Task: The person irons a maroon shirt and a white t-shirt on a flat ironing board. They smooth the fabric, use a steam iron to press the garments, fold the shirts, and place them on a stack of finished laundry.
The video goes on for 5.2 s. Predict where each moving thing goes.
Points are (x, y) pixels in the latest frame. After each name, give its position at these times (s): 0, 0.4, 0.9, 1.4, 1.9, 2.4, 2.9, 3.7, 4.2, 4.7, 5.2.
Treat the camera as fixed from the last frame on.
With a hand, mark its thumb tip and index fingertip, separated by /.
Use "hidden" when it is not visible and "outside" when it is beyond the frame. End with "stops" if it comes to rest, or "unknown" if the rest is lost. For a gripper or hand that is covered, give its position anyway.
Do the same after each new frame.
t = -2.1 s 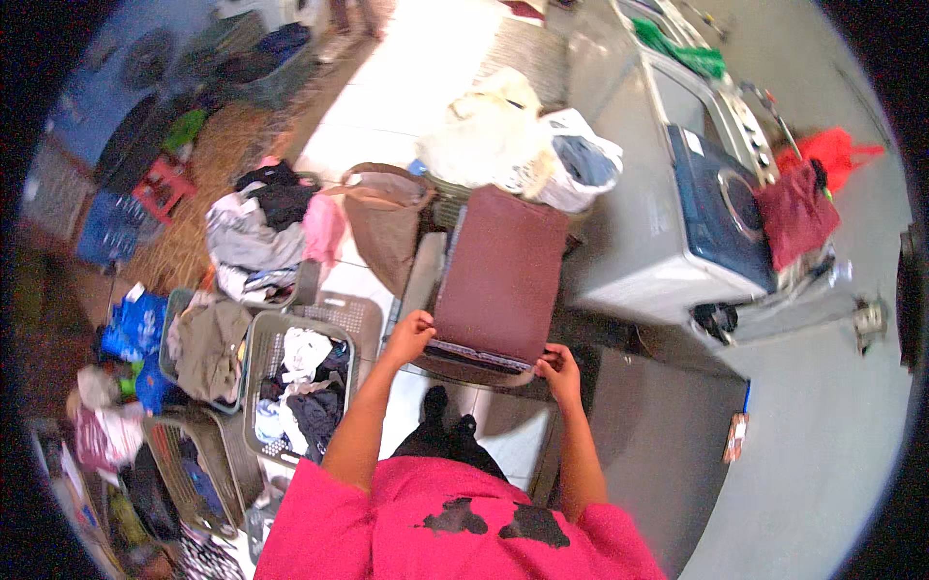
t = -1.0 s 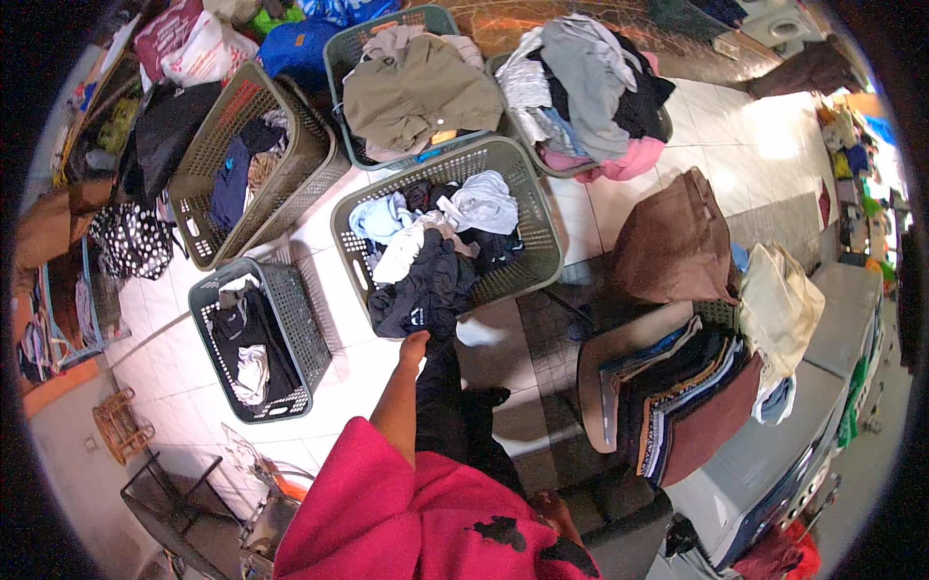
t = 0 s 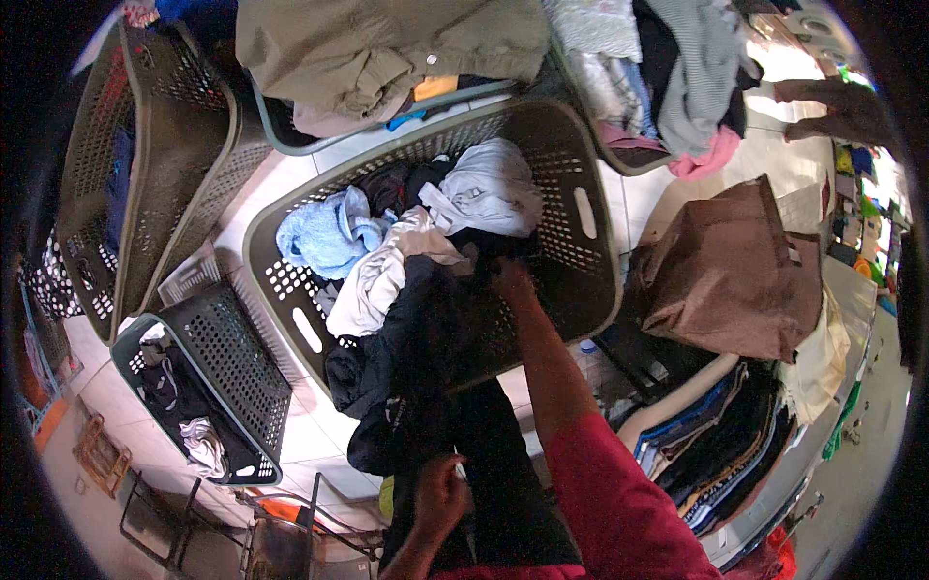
white t-shirt: hidden hidden hidden hidden hidden (449, 171) (449, 171) (444, 180) (497, 200) (582, 310) (586, 341)
crumpled white garment: (377, 278) (377, 278) (377, 278) (377, 278) (377, 278) (377, 278) (377, 278) (377, 278) (377, 278) (398, 263) (444, 344)
dark brown garment: (486, 255) (507, 262) (489, 346) (488, 364) (481, 354) (481, 354) (481, 354) (481, 354) (481, 354) (481, 354) hidden
light grey garment: (489, 190) (489, 190) (489, 190) (496, 183) (527, 250) (531, 238) (531, 238) hidden hidden hidden hidden
dark navy garment: hidden hidden hidden hidden (465, 189) (467, 240) (500, 341) (494, 206) stops
left hand: (456, 476)/(457, 461) (474, 465)/(474, 453) (484, 417)/(478, 407) (469, 451)/(456, 439) (457, 428)/(436, 417) (443, 396)/(431, 369) (482, 375)/(468, 341) (437, 365)/(397, 328) (417, 379)/(387, 346) (391, 302)/(358, 288) (463, 442)/(432, 403)
right hand: (497, 275)/(508, 256) (527, 267)/(538, 257) (509, 504)/(493, 494) (472, 194)/(475, 172) (465, 217)/(474, 191) (489, 283)/(493, 268) (544, 472)/(521, 450) (450, 213)/(441, 195) (543, 232)/(562, 223) (670, 361)/(674, 341) (661, 444)/(667, 411)

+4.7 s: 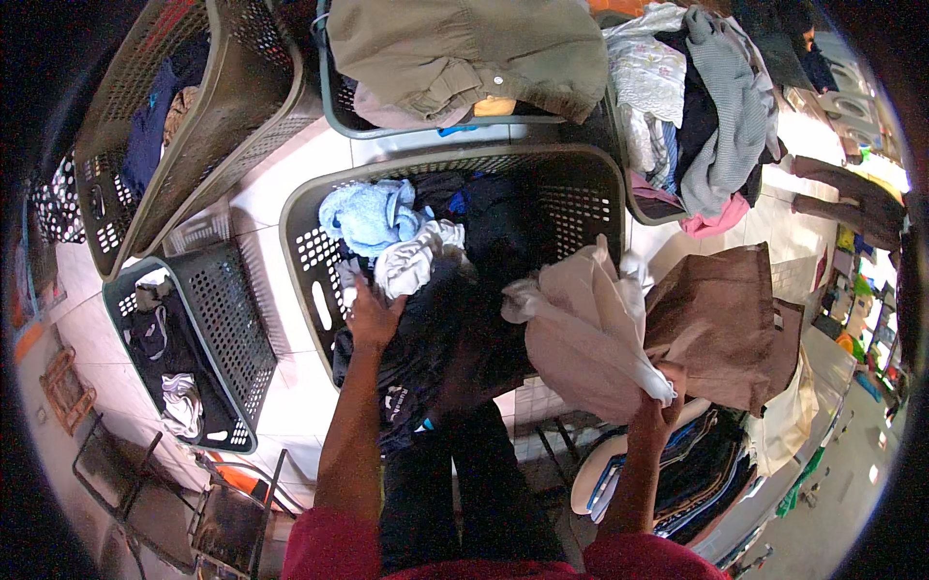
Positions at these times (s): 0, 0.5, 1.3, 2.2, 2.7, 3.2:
white t-shirt: (588, 331) (590, 357) (494, 402) (600, 573) outside outside
crumpled white garment: (412, 262) (460, 345) (399, 335) stops
left hand: (399, 298)/(368, 279) (462, 437)/(439, 397) (464, 446)/(465, 419) (207, 490)/(247, 470) outside unknown
right hand: (653, 384)/(657, 369) (639, 454)/(645, 428) (473, 510)/(467, 484) outside/(663, 578) outside outside

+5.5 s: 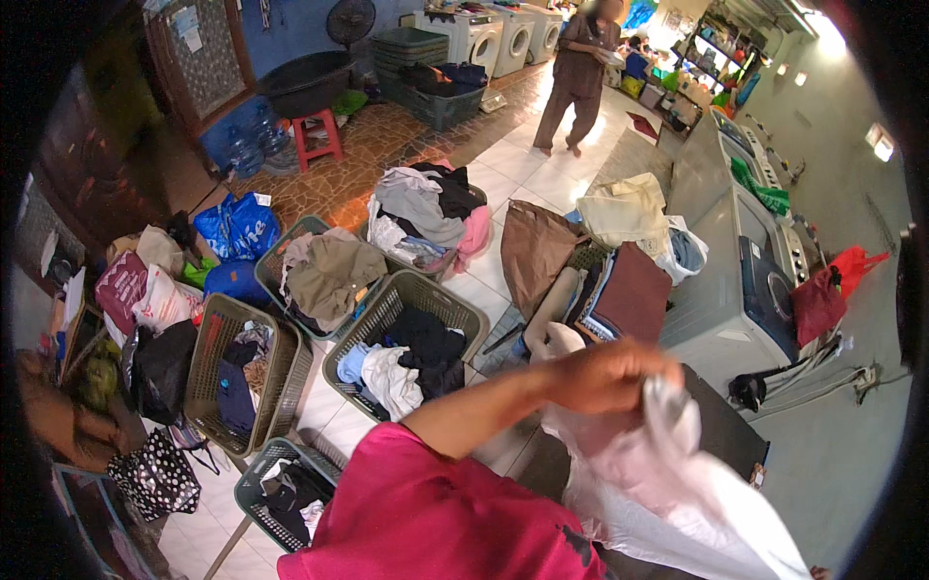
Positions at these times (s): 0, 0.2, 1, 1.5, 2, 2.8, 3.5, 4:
white t-shirt: (668, 486) (601, 493) (496, 463) (618, 534) (750, 488) (699, 534) (620, 490) (630, 484)
left hand: (653, 407)/(663, 402) (550, 423)/(554, 425) (386, 332)/(374, 311) (530, 459)/(544, 446) (791, 280)/(806, 241) (735, 350)/(736, 363) (680, 418)/(678, 402) (676, 387)/(681, 375)

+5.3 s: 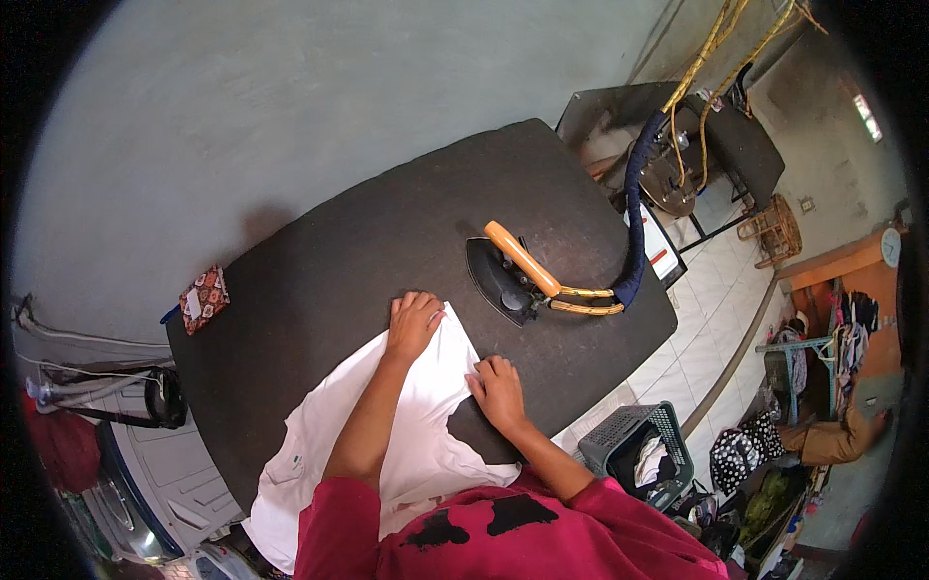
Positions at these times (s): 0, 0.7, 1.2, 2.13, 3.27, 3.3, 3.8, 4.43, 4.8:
steam iron with wooden handle: (511, 275) (511, 275) (511, 275) (430, 370) (379, 349) (380, 353) (417, 380) (463, 325) (483, 382)
left hand: (442, 314)/(442, 306) (435, 307)/(430, 302) (452, 364)/(446, 341) (349, 409)/(334, 390) (343, 408)/(326, 388) (343, 407)/(326, 387) (346, 408)/(326, 388) (340, 406)/(325, 387) (347, 365)/(338, 354)
right hand: (471, 377)/(478, 368) (478, 379)/(487, 375) (465, 397)/(468, 363) (405, 367)/(422, 337) (354, 340)/(372, 320) (355, 340)/(372, 321) (396, 372)/(412, 351) (443, 312)/(464, 297) (479, 392)/(482, 364)

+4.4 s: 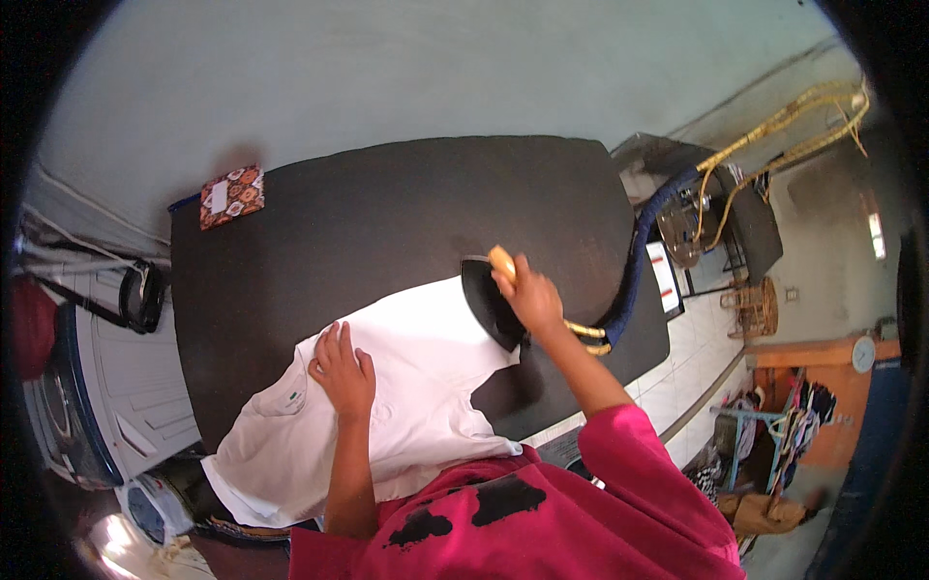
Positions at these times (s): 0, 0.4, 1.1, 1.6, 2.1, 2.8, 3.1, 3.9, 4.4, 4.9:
white t-shirt: (380, 399) (380, 399) (284, 473) (663, 412) (450, 394) (406, 357) (400, 380) (422, 380) (417, 378) (394, 393)
steam iron with wooden handle: (499, 299) (506, 357) (589, 301) stops
left hand: (354, 349)/(344, 326) (374, 309)/(366, 295) (109, 520)/(119, 479) unknown
right hand: (492, 279)/(513, 272) (509, 363)/(513, 339) (473, 476)/(470, 459) (764, 499)/(774, 497) outside/(561, 571) (529, 405)/(536, 391) (514, 408)/(524, 386) (517, 323)/(521, 319) (494, 324)/(507, 299) (586, 278)/(601, 272)

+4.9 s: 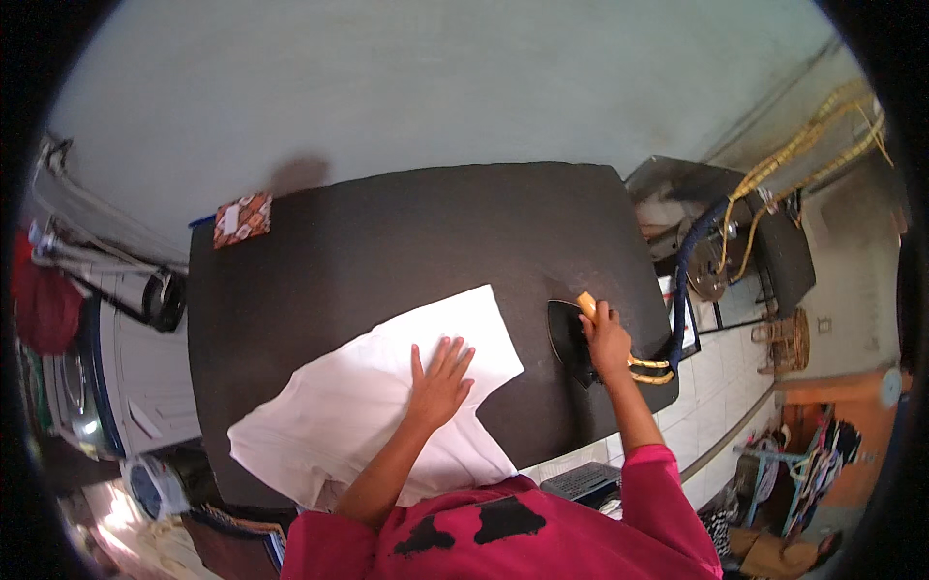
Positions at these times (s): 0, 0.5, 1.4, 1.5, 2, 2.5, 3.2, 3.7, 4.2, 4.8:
white t-shirt: (377, 406) (377, 406) (377, 406) (377, 406) (377, 406) (377, 406) (380, 407) (276, 487) (336, 460) (379, 380)
steam iron with wooden handle: (579, 338) (427, 356) (405, 329) (405, 331) (422, 348) (480, 382) (582, 316) (596, 315) stops
left hand: (469, 381)/(469, 351) (352, 381)/(335, 359) (351, 382)/(332, 358) (351, 382)/(332, 358) (352, 382)/(333, 358) (352, 382)/(333, 359) (382, 336)/(372, 326) (140, 489)/(137, 482) (78, 373)/(79, 363) (245, 477)/(227, 474)
right hand: (584, 315)/(602, 309) (409, 340)/(429, 321) (388, 306)/(412, 293) (388, 306)/(412, 294) (407, 331)/(428, 314) (469, 376)/(485, 354) (583, 285)/(607, 273) (487, 494)/(491, 479) (659, 295)/(656, 274) (559, 459)/(569, 447)

